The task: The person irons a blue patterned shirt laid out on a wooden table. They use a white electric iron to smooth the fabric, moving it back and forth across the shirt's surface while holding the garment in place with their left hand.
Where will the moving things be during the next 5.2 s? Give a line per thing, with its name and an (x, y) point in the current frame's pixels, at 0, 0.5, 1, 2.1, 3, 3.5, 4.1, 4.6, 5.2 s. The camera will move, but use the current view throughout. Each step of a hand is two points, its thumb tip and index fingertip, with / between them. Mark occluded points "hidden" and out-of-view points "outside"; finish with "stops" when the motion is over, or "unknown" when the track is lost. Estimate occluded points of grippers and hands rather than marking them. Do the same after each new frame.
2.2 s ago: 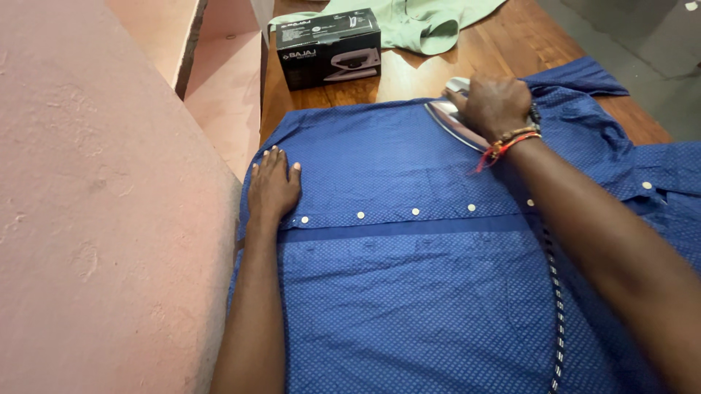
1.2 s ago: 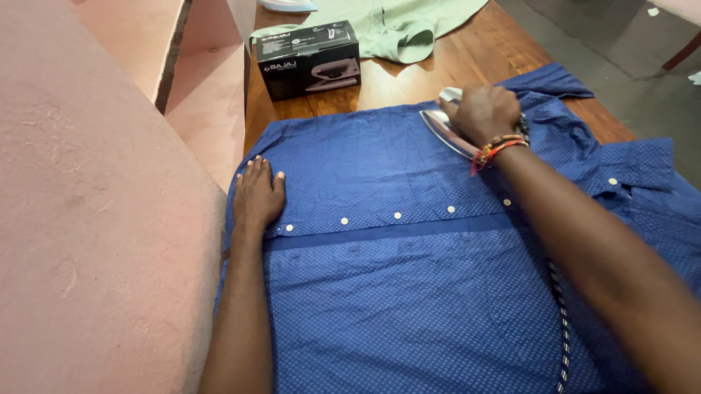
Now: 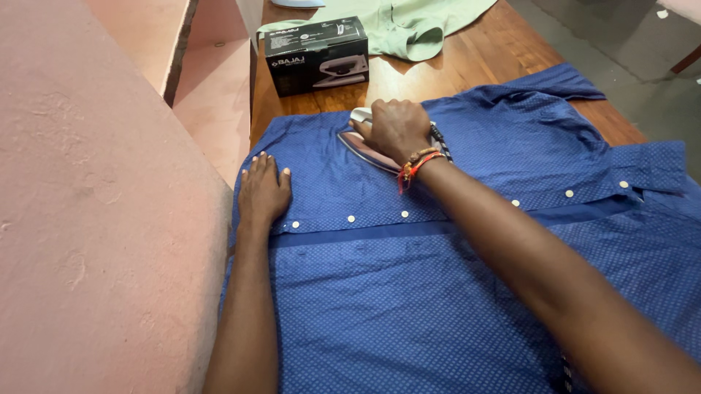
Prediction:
white electric iron: (379, 144) (351, 163) (337, 191) (321, 148) (474, 120) (469, 124) (325, 200) (318, 179) (333, 196)
left hand: (286, 171)/(268, 155) (284, 171)/(266, 156) (276, 170)/(265, 156) (281, 172)/(267, 158) (283, 173)/(267, 158) (282, 172)/(266, 157) (274, 164)/(268, 156) (266, 168)/(264, 153) (280, 171)/(267, 158)
right hand: (351, 126)/(380, 122) (316, 152)/(346, 141) (307, 190)/(337, 168) (291, 136)/(325, 127) (455, 94)/(487, 96) (442, 109)/(474, 101) (293, 202)/(322, 178) (284, 174)/(310, 157) (304, 195)/(335, 176)

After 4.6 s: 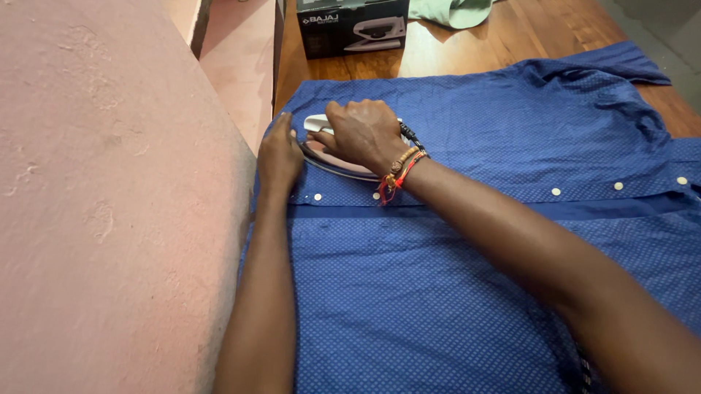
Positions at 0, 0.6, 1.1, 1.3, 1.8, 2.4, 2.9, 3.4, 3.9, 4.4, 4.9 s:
white electric iron: (345, 148) (361, 167) (401, 151) (408, 141) (432, 151) (483, 150) (507, 119) (546, 123) (599, 137) (555, 145) (388, 171)
left hand: (289, 131)/(288, 115) (302, 136)/(289, 121) (309, 138)/(286, 119) stops
right hand: (310, 139)/(338, 123) (331, 163)/(365, 146) (370, 140)/(401, 126) (377, 123)/(412, 116) (401, 133)/(434, 121) (454, 133)/(491, 127) (481, 95)/(519, 92) (522, 98)/(563, 97) (581, 109)/(629, 114) (533, 132)/(571, 121) (362, 168)/(392, 148)

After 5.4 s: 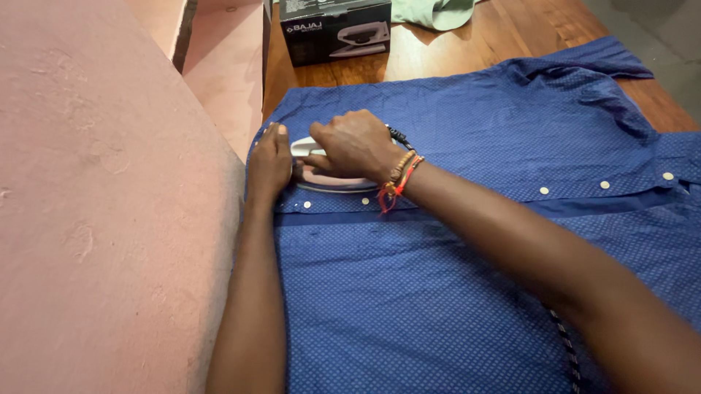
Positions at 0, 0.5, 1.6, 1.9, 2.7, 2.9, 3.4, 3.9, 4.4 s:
white electric iron: (337, 167) (326, 143) (390, 107) (426, 103) (521, 100) (518, 103) (481, 107) (486, 102) (509, 99)
left hand: (281, 131)/(279, 125) (289, 146)/(278, 130) (298, 144)/(275, 129) stops
right hand: (303, 162)/(330, 145) (306, 123)/(323, 111) (384, 73)/(396, 68) (420, 68)/(435, 67) (518, 64)/(547, 63) (515, 67)/(542, 65) (476, 69)/(496, 68) (481, 66)/(502, 63) (494, 66)/(522, 63)

